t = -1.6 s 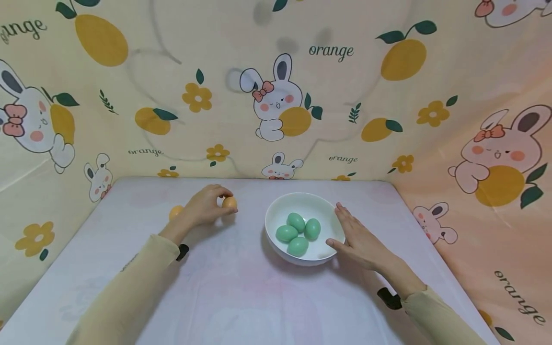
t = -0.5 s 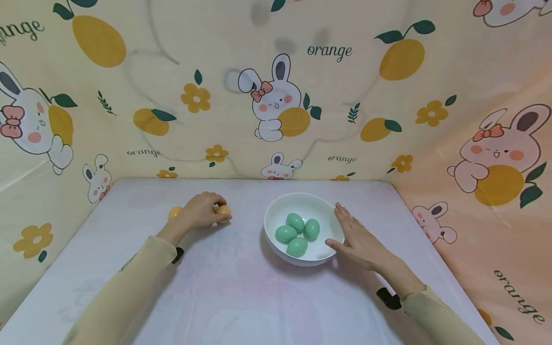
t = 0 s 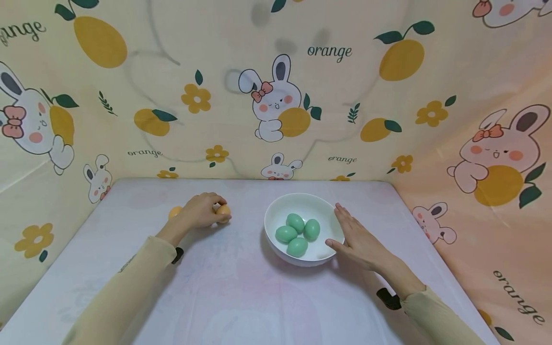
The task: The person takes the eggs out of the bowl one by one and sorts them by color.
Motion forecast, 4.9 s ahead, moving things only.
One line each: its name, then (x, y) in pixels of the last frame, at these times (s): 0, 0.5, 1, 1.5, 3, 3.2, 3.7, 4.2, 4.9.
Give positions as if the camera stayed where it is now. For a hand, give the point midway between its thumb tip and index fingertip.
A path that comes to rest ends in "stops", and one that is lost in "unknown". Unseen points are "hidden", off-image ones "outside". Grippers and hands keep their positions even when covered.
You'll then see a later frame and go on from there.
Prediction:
green egg: (297, 247) (297, 247) (297, 247) (297, 247) (299, 247) (299, 246) (300, 242) (298, 228) (269, 210)
left hand: (233, 211) (241, 200) (265, 200) (294, 215) (307, 248) (307, 248) (307, 245) (306, 230) (277, 212)

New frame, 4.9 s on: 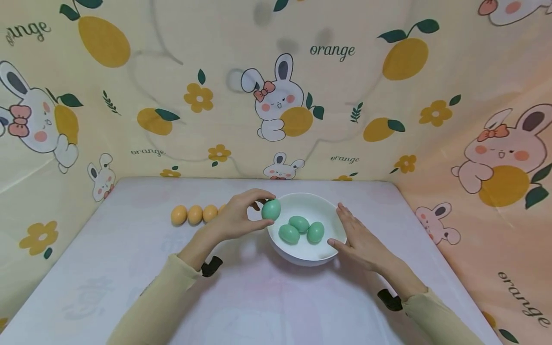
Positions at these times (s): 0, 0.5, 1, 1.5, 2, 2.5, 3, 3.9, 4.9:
green egg: (271, 210) (240, 209) (206, 219) (181, 231) (165, 238) (162, 241) stops
left hand: (279, 211) (248, 211) (215, 221) (190, 232) (175, 237) (174, 240) (173, 243) (190, 222) (265, 206)

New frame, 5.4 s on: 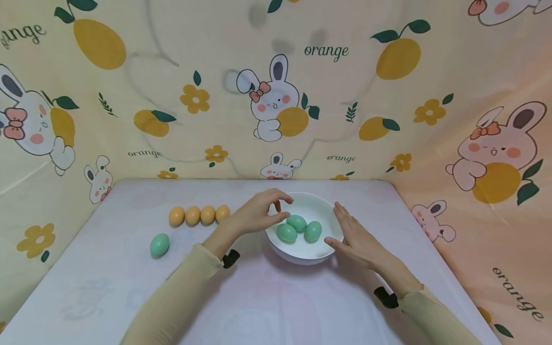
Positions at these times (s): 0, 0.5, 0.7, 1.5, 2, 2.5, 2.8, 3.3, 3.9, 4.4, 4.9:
green egg: (312, 231) (312, 231) (312, 231) (313, 231) (313, 229) (311, 221) (303, 217) (287, 208) (257, 205) (230, 207) (202, 218)
left hand: (295, 210) (316, 219) (319, 223) (323, 233) (322, 230) (319, 223) (312, 218) (295, 210) (264, 206) (238, 208) (210, 219)

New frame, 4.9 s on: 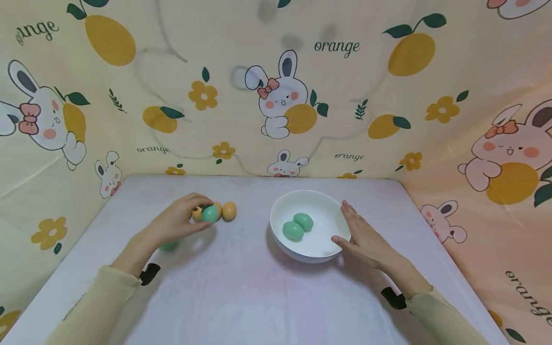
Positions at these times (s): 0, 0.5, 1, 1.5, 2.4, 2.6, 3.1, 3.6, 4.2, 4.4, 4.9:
green egg: (210, 215) (192, 229) (186, 236) stops
left hand: (217, 216) (201, 230) (195, 238) (194, 240) (200, 231) (208, 223) (236, 209) (270, 205) (305, 212) (311, 213) (315, 219)

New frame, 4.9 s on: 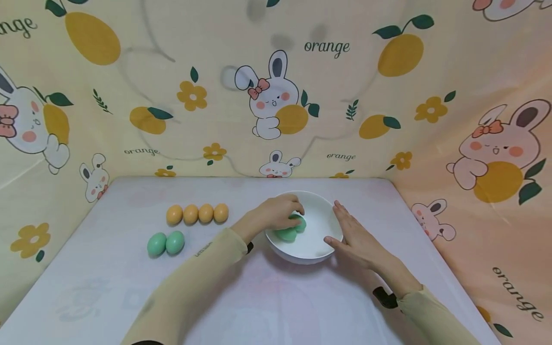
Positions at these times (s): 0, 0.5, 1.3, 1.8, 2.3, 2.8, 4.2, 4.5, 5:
green egg: (298, 223) (302, 226) (305, 226) (305, 221) (297, 215) (275, 210) (200, 230) (192, 237) (191, 243)
left hand: (307, 220) (312, 226) (314, 227) (314, 222) (304, 216) (281, 211) (209, 232) (202, 238) (200, 245)

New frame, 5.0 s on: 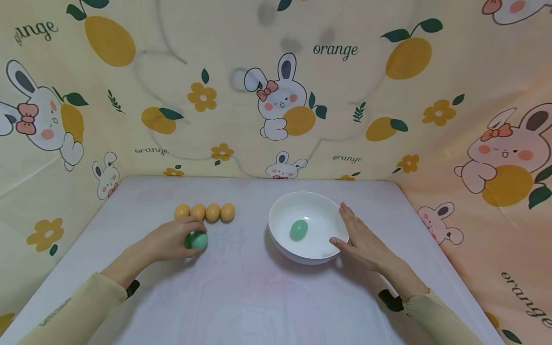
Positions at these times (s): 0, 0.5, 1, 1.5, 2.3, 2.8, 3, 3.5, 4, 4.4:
left hand: (208, 243) (207, 245) (207, 245) (217, 231) (260, 215) (294, 215) (303, 216) (310, 224) (310, 229) (310, 231)

